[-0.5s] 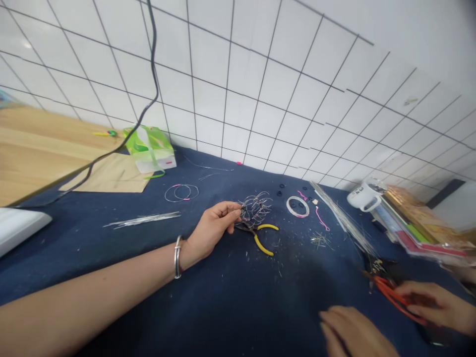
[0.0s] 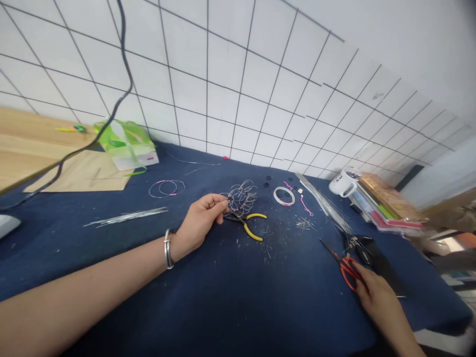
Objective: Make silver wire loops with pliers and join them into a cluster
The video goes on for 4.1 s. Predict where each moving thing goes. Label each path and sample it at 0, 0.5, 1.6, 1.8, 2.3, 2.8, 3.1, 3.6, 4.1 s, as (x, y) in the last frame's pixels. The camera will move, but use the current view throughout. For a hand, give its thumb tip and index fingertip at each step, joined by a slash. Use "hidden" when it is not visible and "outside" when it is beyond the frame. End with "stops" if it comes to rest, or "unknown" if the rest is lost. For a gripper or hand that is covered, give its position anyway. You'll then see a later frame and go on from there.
red-handled scissors: (346, 267) hidden (239, 222) (239, 223) (241, 222) (240, 223) (240, 223) (242, 223) (246, 219)
left hand: (227, 202)/(228, 202) (224, 200)/(226, 197) (223, 195)/(225, 191) (223, 196)/(226, 192) (224, 198)/(227, 194) (224, 197)/(227, 193) (227, 199)/(230, 196) (226, 198)/(229, 196) (233, 205)/(235, 205)

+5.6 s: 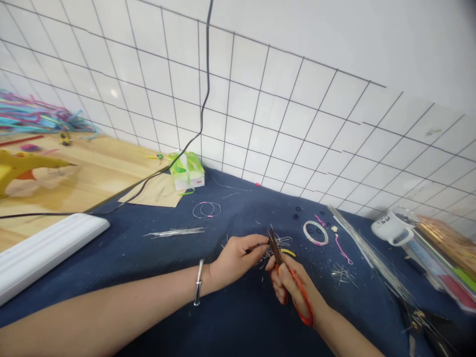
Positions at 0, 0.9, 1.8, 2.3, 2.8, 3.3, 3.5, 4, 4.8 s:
silver wire loop cluster: (277, 250) (274, 230) (276, 229) (277, 230) (279, 232) (282, 235) (280, 235) (280, 234) (287, 255)
red-handled scissors: (287, 275) (292, 270) (290, 270) (291, 272) (286, 276) (283, 284) (293, 273) (317, 264) (291, 271)
left hand: (266, 249)/(274, 249) (258, 232)/(261, 230) (258, 231)/(261, 228) (258, 233)/(262, 229) (260, 233)/(264, 231) (263, 237)/(264, 244) (262, 237)/(263, 245) (261, 236)/(262, 242) (278, 264)/(276, 266)
right hand: (279, 266)/(269, 268) (284, 264)/(282, 255) (278, 273)/(274, 271) (279, 272)/(274, 272) (272, 272)/(269, 270) (271, 276)/(269, 268) (277, 270)/(277, 258) (303, 255)/(303, 245) (282, 261)/(285, 249)

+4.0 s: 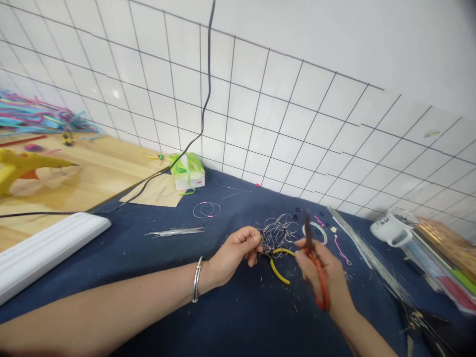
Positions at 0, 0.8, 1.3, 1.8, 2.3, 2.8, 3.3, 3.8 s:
silver wire loop cluster: (279, 234) (286, 255) (285, 250) (286, 250) (274, 261) (281, 262) (262, 284) (274, 280)
red-handled scissors: (315, 264) (290, 270) (291, 266) (279, 286) (261, 285) (258, 298) (279, 288) (287, 282)
left hand: (260, 236)/(261, 242) (277, 263)/(275, 266) (273, 261)/(273, 261) (269, 255)/(270, 265) (261, 267)/(276, 256) (271, 258)/(275, 255) (268, 262)/(272, 260) (274, 278)/(273, 278)
right hand: (301, 255)/(302, 245) (280, 261)/(283, 249) (280, 261)/(288, 245) (274, 274)/(273, 259) (273, 292)/(257, 280) (262, 299)/(251, 290) (276, 287)/(266, 275) (280, 272)/(281, 261)

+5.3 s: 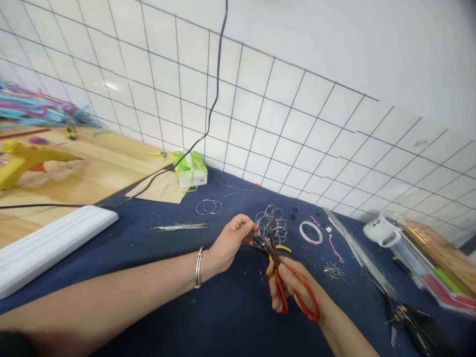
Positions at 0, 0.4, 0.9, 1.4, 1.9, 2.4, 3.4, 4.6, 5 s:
silver wire loop cluster: (271, 226) (274, 230) (275, 230) (274, 231) (277, 233) (280, 234) (277, 227) (278, 231) (271, 230)
red-handled scissors: (285, 277) (281, 275) (281, 276) (281, 275) (278, 278) (276, 277) (278, 279) (277, 277) (273, 280)
left hand: (254, 224)/(253, 228) (256, 225)/(255, 230) (256, 225)/(255, 229) (256, 225)/(256, 230) (262, 234)/(260, 232) (263, 236)/(262, 235) (262, 233)/(265, 228) (262, 234)/(267, 231) (261, 228)/(261, 234)
right hand: (280, 265)/(272, 272) (277, 264)/(269, 272) (277, 266)/(269, 273) (278, 264)/(269, 272) (271, 267)/(263, 271) (267, 272)/(263, 269) (273, 268)/(265, 272) (265, 274)/(264, 271) (259, 278)/(262, 273)

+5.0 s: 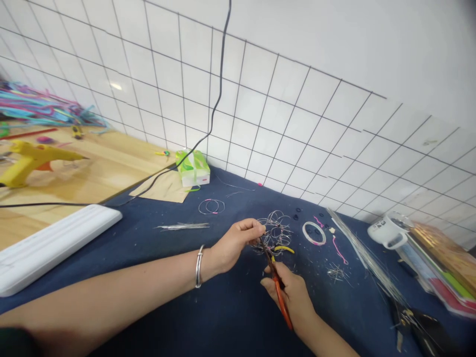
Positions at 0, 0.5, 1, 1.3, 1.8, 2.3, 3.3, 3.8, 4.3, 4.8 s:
silver wire loop cluster: (275, 231) (273, 228) (271, 228) (273, 225) (276, 227) (273, 228) (263, 217) (281, 239) (277, 265) (278, 266)
red-handled scissors: (277, 283) (276, 279) (276, 282) (279, 286) (279, 284) (283, 287) (315, 264) (314, 263) (303, 270) (310, 264)
left hand: (264, 230)/(264, 235) (260, 224)/(258, 226) (258, 222)/(257, 223) (259, 222)/(257, 224) (263, 227)/(261, 228) (259, 224)/(257, 228) (252, 217)/(249, 220) (266, 237)/(264, 240) (274, 253)/(275, 246) (273, 255)/(273, 256)
right hand: (262, 280)/(265, 275) (263, 278)/(266, 274) (265, 278)/(265, 279) (270, 275)/(264, 283) (268, 275)/(266, 282) (269, 284)/(270, 273) (301, 263)/(303, 252) (301, 255)/(305, 243) (288, 266)/(291, 254) (298, 258)/(300, 249)

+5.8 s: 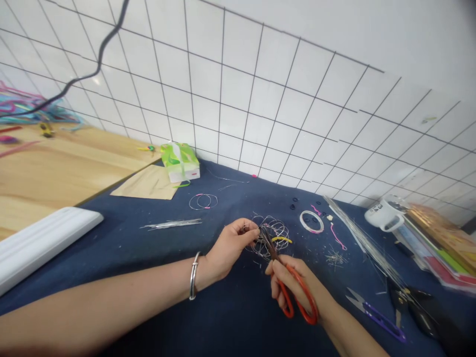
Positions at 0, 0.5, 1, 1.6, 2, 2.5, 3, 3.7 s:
red-handled scissors: (285, 277) (285, 276) (285, 275) (283, 279) (277, 287) (281, 282) stops
right hand: (276, 262)/(270, 275) (276, 262)/(269, 274) (276, 263)/(270, 274) (268, 266)/(268, 275) (259, 284)/(263, 285) (271, 265)/(265, 274) stops

